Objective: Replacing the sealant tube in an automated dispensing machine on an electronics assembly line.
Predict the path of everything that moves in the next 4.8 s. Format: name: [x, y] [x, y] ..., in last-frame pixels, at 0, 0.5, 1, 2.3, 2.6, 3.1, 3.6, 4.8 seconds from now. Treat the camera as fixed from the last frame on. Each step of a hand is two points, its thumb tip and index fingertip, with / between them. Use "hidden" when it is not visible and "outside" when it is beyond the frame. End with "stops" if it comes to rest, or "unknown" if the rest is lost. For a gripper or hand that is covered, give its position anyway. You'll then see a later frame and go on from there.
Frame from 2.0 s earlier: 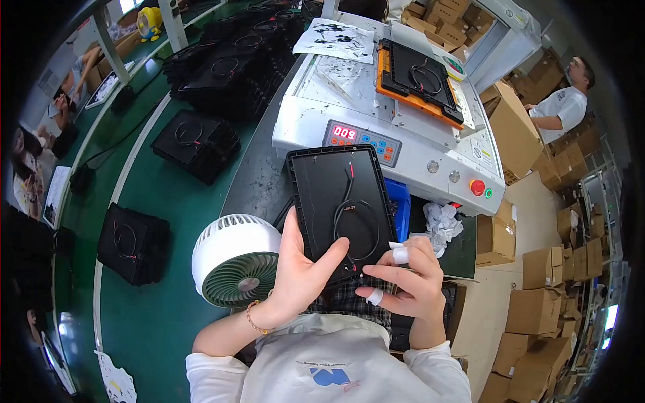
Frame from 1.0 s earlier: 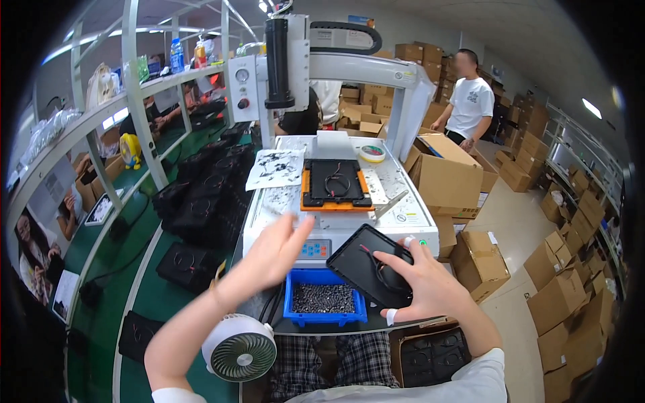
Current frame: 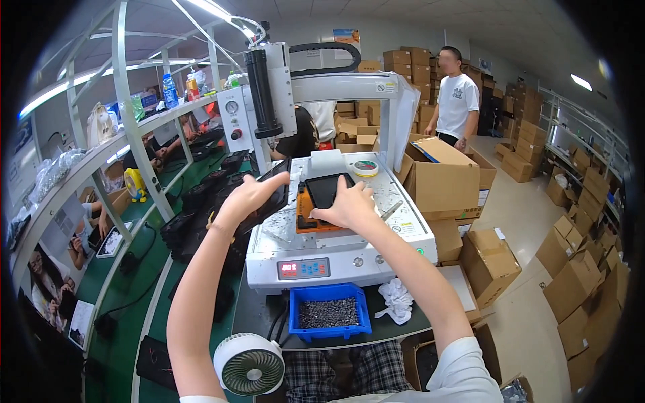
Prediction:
black panel with coiled cable: [331, 190] [319, 201] stops
black panel with coiled cable: [264, 196] [251, 228] [275, 249] [341, 353] [346, 355] [261, 316] [268, 327] [285, 338]
left hand: [290, 183]/[277, 179] [266, 225]/[230, 216] [286, 256]/[250, 225] [297, 330]/[359, 332] [304, 336]/[357, 338] [251, 335]/[281, 297] [245, 339]/[277, 298] [278, 351]/[299, 309]
right hand: [316, 216]/[347, 179] [304, 199]/[338, 181] [414, 266]/[420, 247] [375, 303]/[364, 290] [356, 347]/[349, 338] [373, 378]/[367, 369] [331, 365]/[327, 357] [324, 365]/[323, 364]

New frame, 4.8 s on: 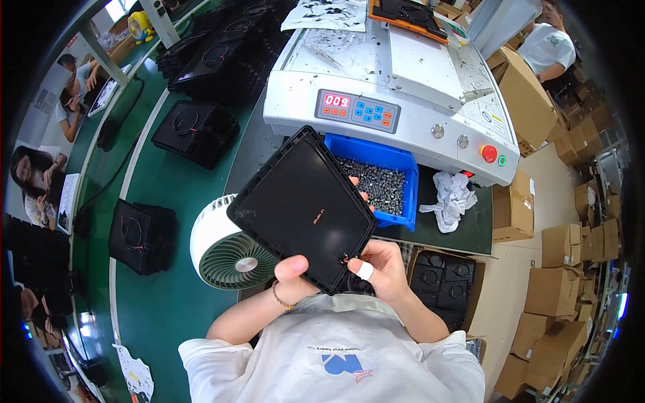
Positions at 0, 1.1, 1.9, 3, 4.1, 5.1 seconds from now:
black panel with coiled cable: [302, 209] [240, 219] [184, 386] hidden hidden hidden
black panel with coiled cable: [190, 127] [190, 127] [190, 127] [167, 132] [295, 155] [328, 173]
left hand: [300, 254]/[340, 173] [183, 259]/[249, 164] outside/[172, 393] [150, 148]/[156, 145] [287, 182]/[265, 142] [334, 205]/[307, 157]
right hand: [346, 264]/[344, 260] [431, 229]/[375, 229] [453, 182]/[435, 197] [392, 184]/[381, 171] [408, 226]/[408, 210] [369, 259]/[367, 235]

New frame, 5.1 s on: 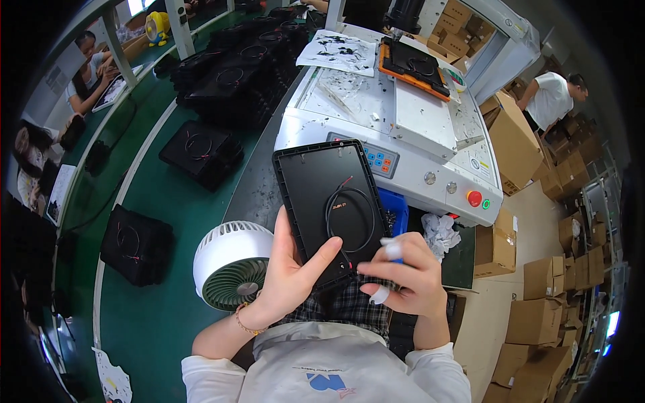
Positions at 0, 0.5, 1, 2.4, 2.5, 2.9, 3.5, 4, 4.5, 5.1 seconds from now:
black panel with coiled cable: [414, 66] [414, 66] [414, 66] [428, 89] [427, 87] [391, 39] [356, 52] [367, 60] [407, 70] [425, 88]
black panel with coiled cable: [331, 212] [341, 223] [343, 227] [489, 199] [489, 196] [466, 110] [411, 82] [414, 85] [479, 133] [500, 202]
left hand: [336, 241]/[314, 196] [350, 252]/[331, 216] [353, 260]/[335, 221] [445, 106]/[396, 54] [444, 104]/[394, 52] [452, 36]/[371, 26] [371, 87]/[292, 13] [371, 103]/[302, 13] [421, 89]/[359, 27] [443, 102]/[395, 51]
right hand: [363, 290]/[363, 269] [346, 296]/[369, 214] [342, 290]/[381, 202] [478, 244]/[522, 182] [478, 240]/[520, 180] [455, 137]/[492, 115] [388, 87]/[441, 82] [387, 87]/[443, 79] [464, 148]/[514, 132] [479, 230]/[530, 200]

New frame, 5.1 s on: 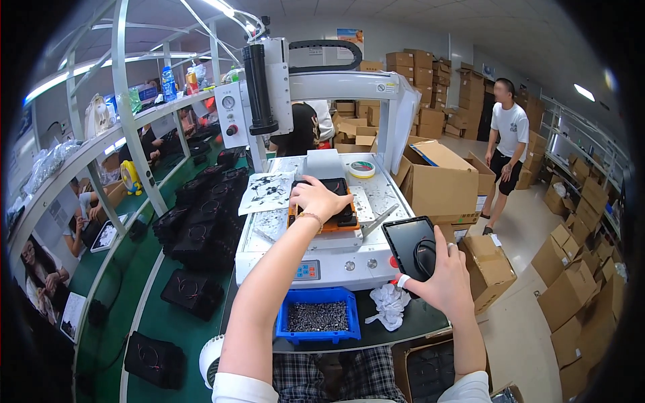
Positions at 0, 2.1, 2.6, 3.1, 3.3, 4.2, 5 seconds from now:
black panel with coiled cable: [414, 249] hidden hidden hidden hidden [189, 292] [192, 288]

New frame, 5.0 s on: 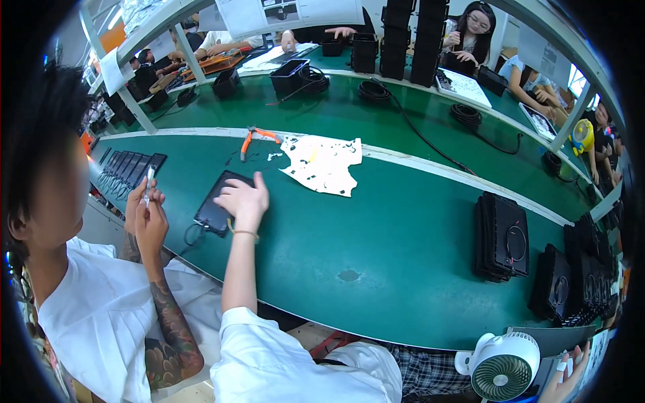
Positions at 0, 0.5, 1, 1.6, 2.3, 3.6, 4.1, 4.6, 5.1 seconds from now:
black panel with coiled cable: [225, 203] [322, 251] [327, 262] [301, 248] hidden hidden hidden hidden hidden
left hand: [259, 175]/[228, 181] [385, 259]/[349, 234] unknown

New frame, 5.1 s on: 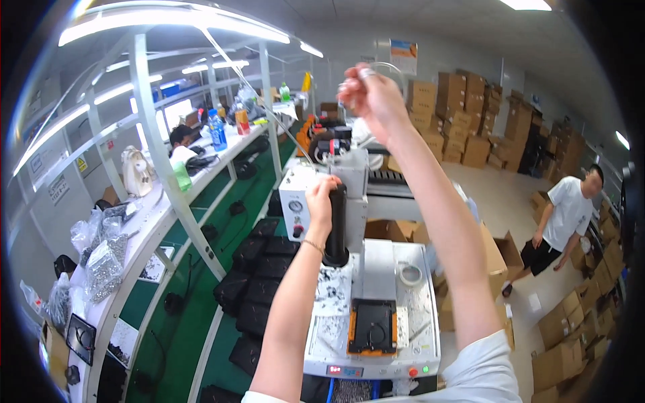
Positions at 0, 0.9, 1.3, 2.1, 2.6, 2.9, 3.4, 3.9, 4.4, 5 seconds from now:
clear air hose: [383, 69] [341, 215] [310, 203] [262, 178] [264, 175] [251, 171] [255, 175] [248, 175] [262, 214] [271, 228]
black dispenser barrel cap: [338, 190] [338, 190] [332, 194] [332, 178] [331, 181] [327, 179] [333, 178] [332, 176] [423, 258] [419, 307]
left hand: [331, 182]/[336, 183] [295, 201]/[312, 209] [304, 219]/[307, 221] [262, 179]/[268, 183] [262, 177]/[268, 180] [248, 171]/[254, 176] [252, 176]/[258, 180] [247, 177]/[254, 181] [261, 215]/[264, 216] [270, 230]/[273, 231]
right hand: [361, 65]/[346, 73] [370, 227]/[369, 215] [317, 198]/[340, 186] [324, 198]/[328, 178] [325, 201]/[322, 179] [322, 200]/[318, 184] [325, 202]/[321, 182] [329, 198]/[316, 182] [415, 269]/[420, 254] [392, 270]/[396, 249]

